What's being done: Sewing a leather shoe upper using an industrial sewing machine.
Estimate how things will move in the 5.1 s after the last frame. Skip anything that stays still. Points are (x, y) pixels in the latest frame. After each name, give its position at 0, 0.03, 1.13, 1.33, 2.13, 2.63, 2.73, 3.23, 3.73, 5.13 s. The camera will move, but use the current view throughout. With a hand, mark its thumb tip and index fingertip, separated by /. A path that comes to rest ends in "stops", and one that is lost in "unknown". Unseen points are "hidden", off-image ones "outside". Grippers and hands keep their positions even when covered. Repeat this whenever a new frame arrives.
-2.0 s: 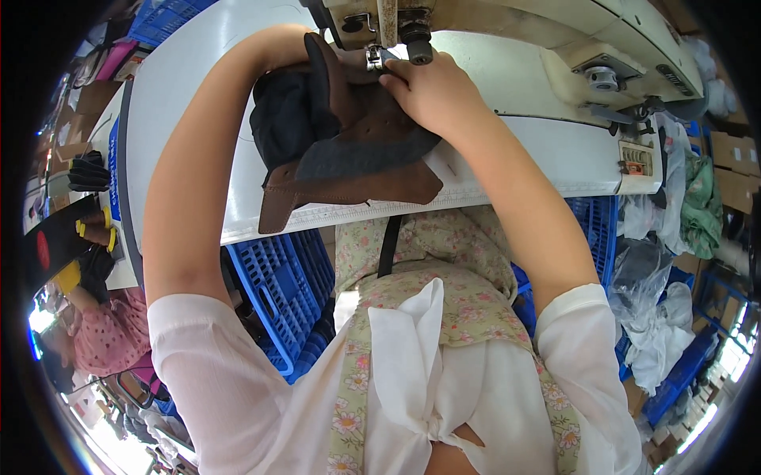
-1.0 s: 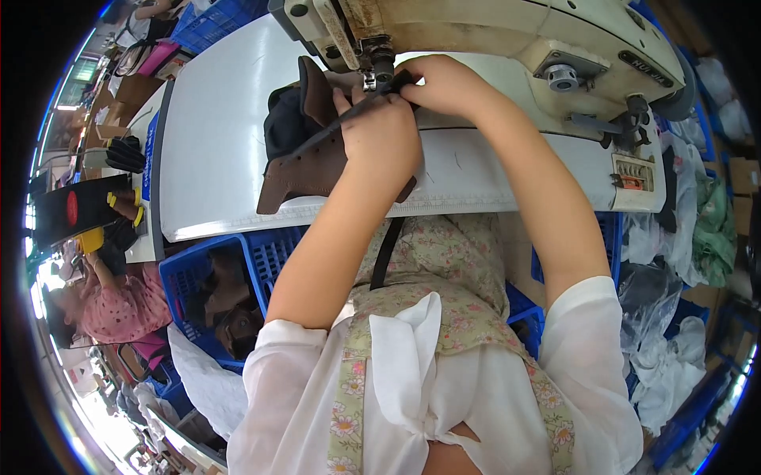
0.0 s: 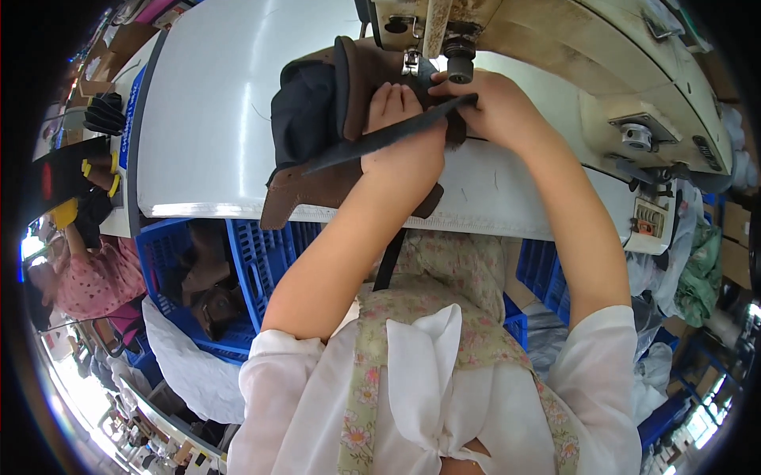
brown leather shoe upper with black lining and edge strip: (347, 125) (346, 125) (340, 118) (340, 118) (336, 120) (333, 118) (330, 116) (324, 111) (310, 99) (320, 79)
left hand: (422, 126)/(426, 109) (422, 126)/(427, 108) (408, 131)/(430, 118) (408, 133)/(431, 122) (406, 140)/(428, 126) (409, 136)/(429, 125) (408, 134)/(425, 124) (401, 131)/(418, 125) (386, 118)/(413, 113) (393, 141)/(411, 123)
right hand: (456, 108)/(435, 93) (456, 107)/(435, 92) (454, 113)/(435, 96) (452, 116)/(433, 95) (455, 134)/(432, 100) (458, 129)/(434, 97) (456, 129)/(433, 96) (451, 127)/(431, 94) (441, 126)/(424, 91) (441, 126)/(427, 105)

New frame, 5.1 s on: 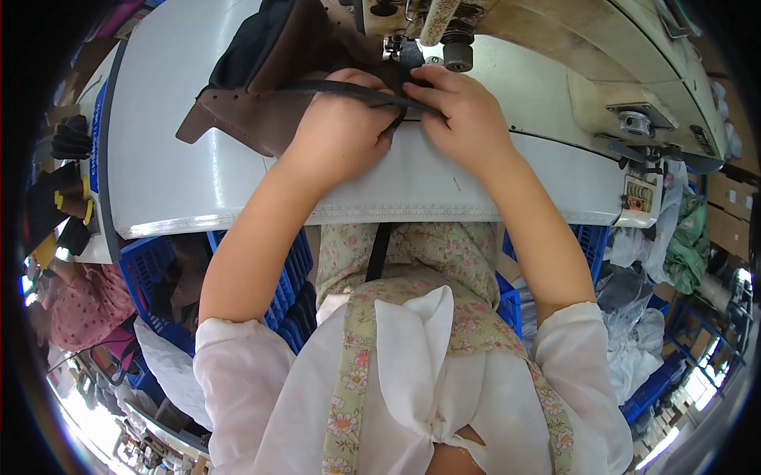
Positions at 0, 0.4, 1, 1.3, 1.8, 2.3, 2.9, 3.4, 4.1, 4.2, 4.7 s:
brown leather shoe upper with black lining and edge strip: (291, 69) (286, 69) (280, 68) (280, 57) (282, 53) (274, 49) (266, 50) (267, 49) (286, 26) stops
left hand: (376, 130)/(394, 110) (378, 128)/(393, 113) (372, 121)/(397, 104) (366, 112)/(389, 96) (374, 105)/(388, 87) (351, 106)/(384, 87) (348, 101)/(380, 88) (349, 96)/(377, 84) (340, 90)/(367, 81) stops
right hand: (426, 110)/(411, 89) (424, 111)/(409, 88) (426, 109)/(409, 85) (421, 103)/(405, 78) (412, 110)/(403, 85) (423, 120)/(409, 86) (416, 126)/(403, 93) (408, 124)/(401, 90) (400, 131)/(397, 105) (400, 132)/(396, 107) (393, 141)/(387, 122)

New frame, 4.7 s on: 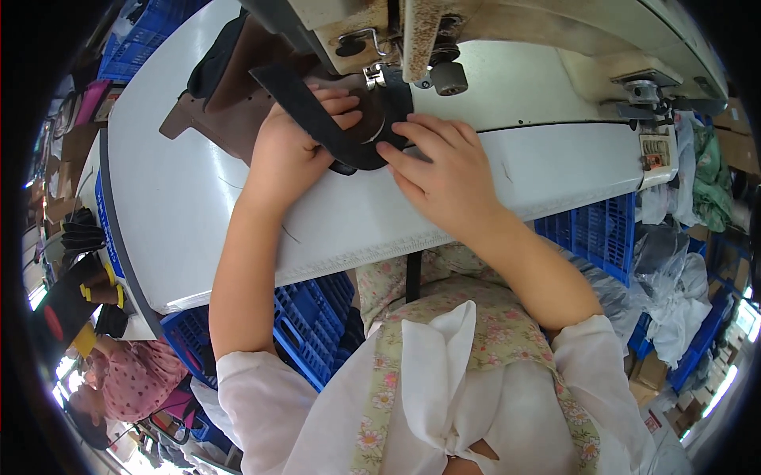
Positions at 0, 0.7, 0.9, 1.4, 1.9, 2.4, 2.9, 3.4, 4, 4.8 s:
brown leather shoe upper with black lining and edge strip: (256, 81) (248, 77) (243, 70) (242, 67) (240, 71) (239, 80) (239, 81) (252, 84) (250, 96) (247, 129)
left hand: (336, 136)/(355, 114) (337, 133)/(353, 118) (334, 124)/(350, 109) (325, 118)/(340, 102) (326, 119)/(348, 98) (331, 115)/(348, 89) (315, 136)/(335, 82) (273, 153)/(300, 116) (301, 158)/(311, 128) (341, 173)/(334, 163)
right hand: (400, 169)/(389, 151) (400, 167)/(387, 148) (395, 159)/(384, 141) (396, 151)/(383, 125) (388, 154)/(387, 121) (388, 143)/(391, 108) (383, 132)/(382, 107) (386, 121)/(381, 110) (390, 115)/(389, 105) (400, 123)/(385, 106)

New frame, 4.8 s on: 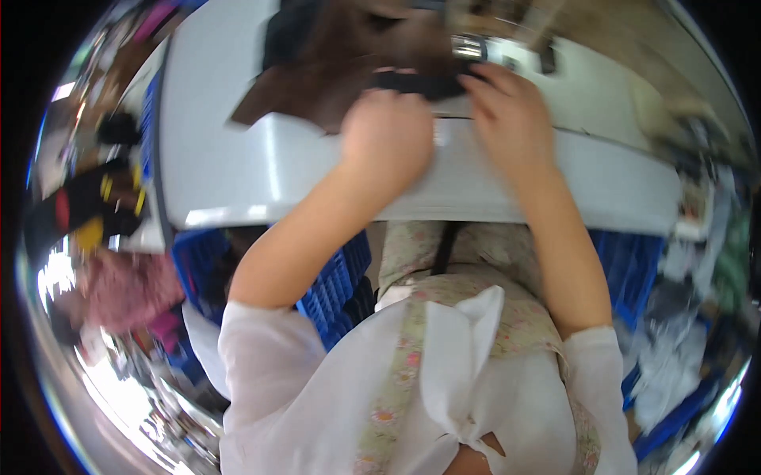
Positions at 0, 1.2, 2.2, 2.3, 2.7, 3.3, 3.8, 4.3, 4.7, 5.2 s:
brown leather shoe upper with black lining and edge strip: (333, 59) (357, 51) (360, 81) (360, 86) (364, 91) (369, 100) (386, 102) (368, 114) (366, 121) (380, 121)
left hand: (410, 128)/(405, 117) (333, 129)/(380, 78) (393, 151)/(393, 129) (401, 151)/(400, 127) (403, 153)/(414, 114) (427, 157)/(431, 116) (343, 111)/(350, 94) (430, 62)/(447, 28) (429, 67)/(438, 22) (437, 57)/(439, 19)
right hand: (479, 99)/(470, 80) (446, 109)/(446, 83) (455, 115)/(458, 88) (459, 114)/(460, 85) (470, 105)/(465, 83) (473, 100)/(468, 85) (476, 110)/(475, 93) (456, 119)/(456, 92) (461, 118)/(454, 89) (470, 108)/(464, 87)

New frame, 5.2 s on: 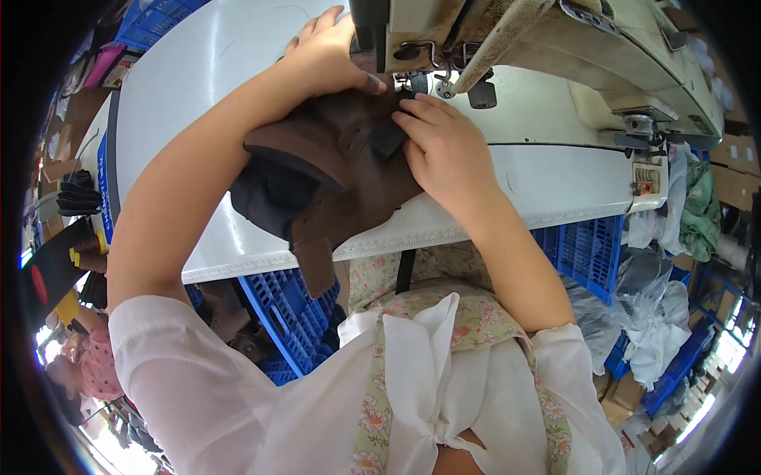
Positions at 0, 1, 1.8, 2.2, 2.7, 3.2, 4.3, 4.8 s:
brown leather shoe upper with black lining and edge strip: (327, 164) (348, 163) (347, 167) (351, 167) (356, 163) (356, 160) (362, 156) (361, 141)
left hand: (374, 89)/(373, 48) (381, 77)/(374, 38) (373, 101)/(360, 62) (385, 101)/(376, 44) (387, 100)/(369, 44) (378, 99)/(368, 49) (377, 78)/(333, 31) (242, 148)/(256, 113)
right hand: (411, 138)/(403, 118) (434, 115)/(412, 101) (431, 126)/(410, 114) (431, 125)/(411, 112) (444, 118)/(413, 105) (442, 125)/(418, 108) (437, 104)/(417, 90) (439, 93)/(421, 81)

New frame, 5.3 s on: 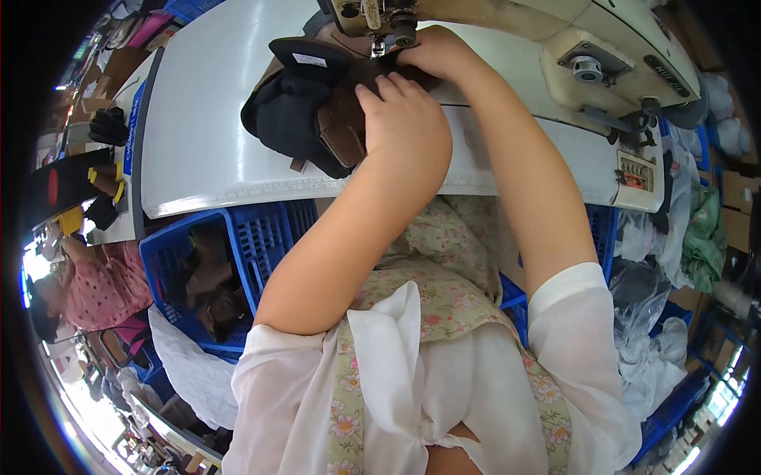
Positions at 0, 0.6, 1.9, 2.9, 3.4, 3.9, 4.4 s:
brown leather shoe upper with black lining and edge strip: (333, 101) (323, 95) (317, 92) stops
left hand: (411, 115)/(402, 78) (401, 109)/(393, 66) (389, 119)/(396, 88) (379, 127)/(386, 97) (380, 131)/(385, 101) (376, 130)/(390, 101) (371, 131)/(392, 100)
right hand: (397, 58)/(390, 53) (394, 61)/(399, 58) (404, 75)/(389, 67) (395, 90)/(393, 70) stops

